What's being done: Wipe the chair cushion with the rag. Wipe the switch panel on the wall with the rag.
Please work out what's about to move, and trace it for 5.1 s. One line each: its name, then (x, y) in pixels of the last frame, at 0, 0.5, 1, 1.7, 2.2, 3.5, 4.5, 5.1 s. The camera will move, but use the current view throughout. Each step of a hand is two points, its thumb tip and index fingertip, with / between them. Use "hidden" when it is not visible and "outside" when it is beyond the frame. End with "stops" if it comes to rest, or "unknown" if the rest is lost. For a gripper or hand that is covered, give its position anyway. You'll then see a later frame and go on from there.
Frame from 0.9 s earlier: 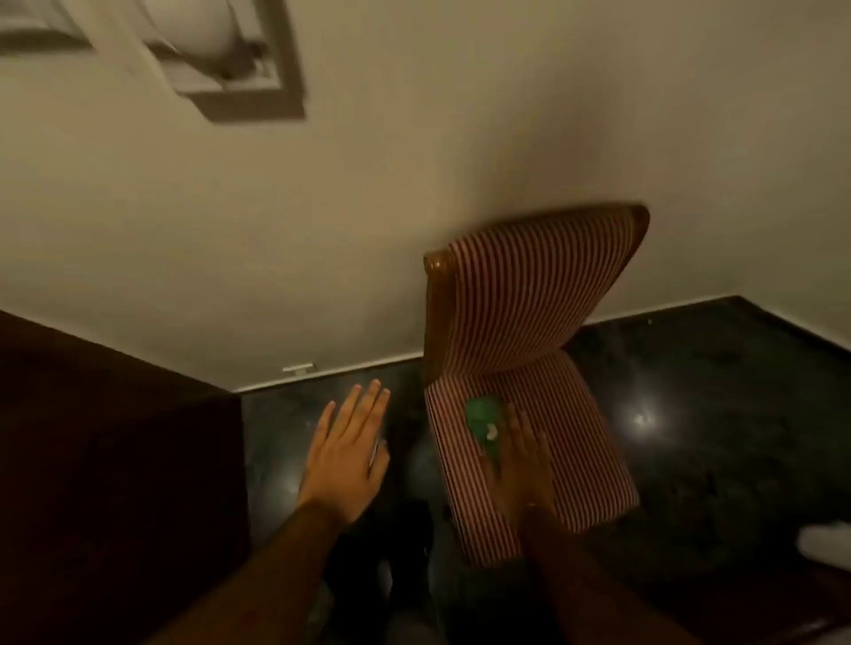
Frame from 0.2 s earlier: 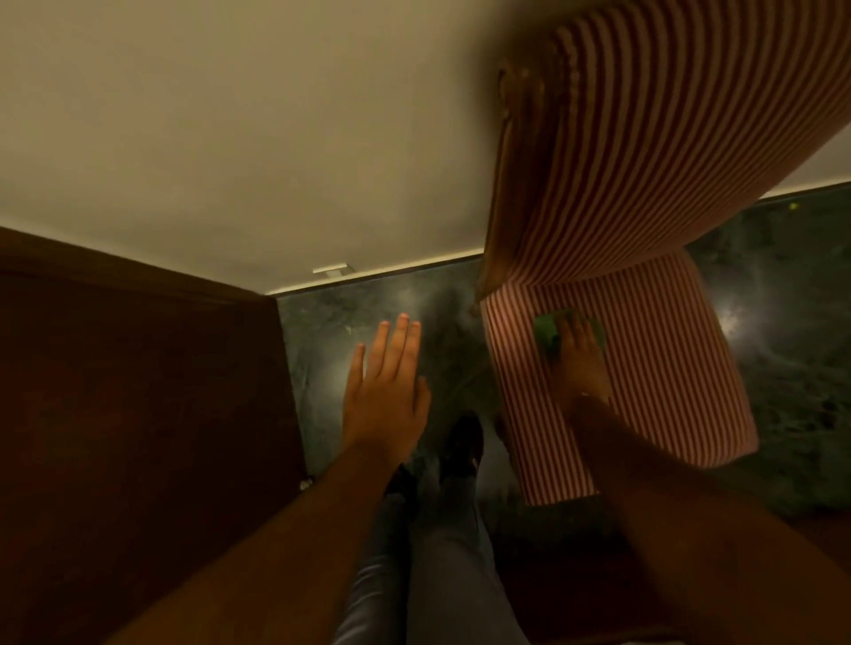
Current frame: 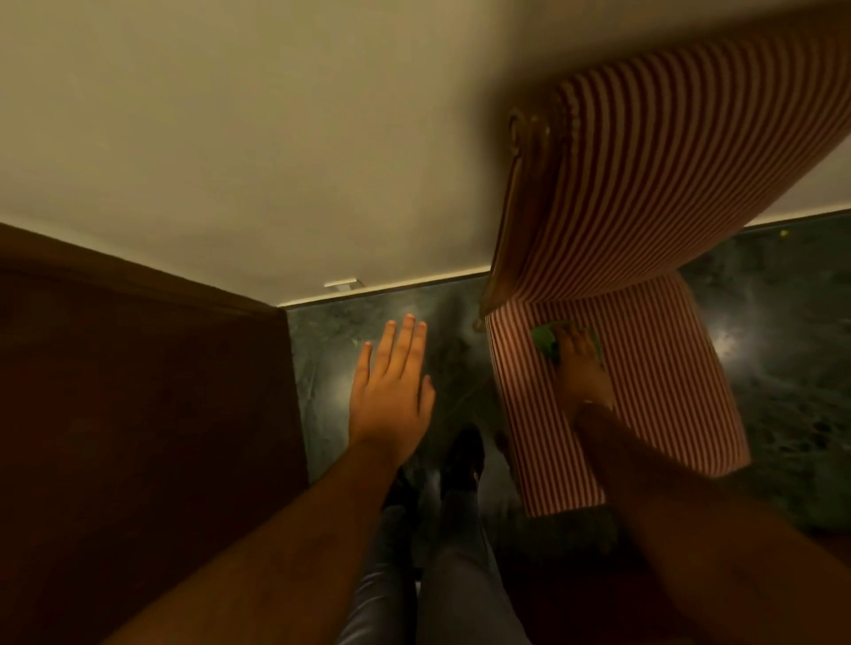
green cloth rag: (564, 342) (475, 256) hidden hidden hidden hidden hidden hidden
left hand: (426, 373)/(413, 320) (313, 338)/(278, 248) unknown
right hand: (567, 366)/(562, 325) (479, 320)/(463, 245) unknown

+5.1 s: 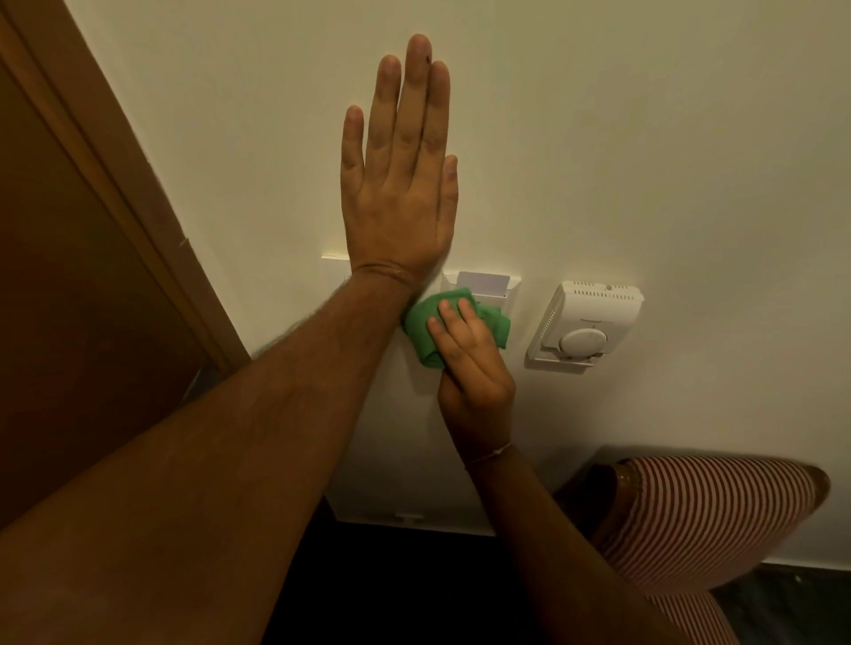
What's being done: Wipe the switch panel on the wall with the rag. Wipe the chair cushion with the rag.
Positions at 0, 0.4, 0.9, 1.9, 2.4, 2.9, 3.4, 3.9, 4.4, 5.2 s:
green cloth rag: (452, 326) (491, 327) (502, 323) (449, 317) (486, 322) (498, 324) (446, 333) (498, 313) (723, 265) outside
left hand: (433, 154)/(406, 66) (437, 152)/(415, 73) (440, 158)/(414, 78) (433, 154)/(408, 75) (440, 157)/(412, 64) (433, 154)/(405, 76) (438, 154)/(414, 71) (428, 171)/(410, 79) (531, 336)/(507, 262) outside/(616, 600)
right hand: (458, 341)/(442, 313) (501, 342)/(484, 317) (512, 338)/(505, 310) (436, 331)/(427, 308) (477, 335)/(464, 324) (500, 342)/(488, 327) (441, 346)/(433, 334) (505, 358)/(487, 323) (699, 320)/(693, 246) outside/(654, 624)

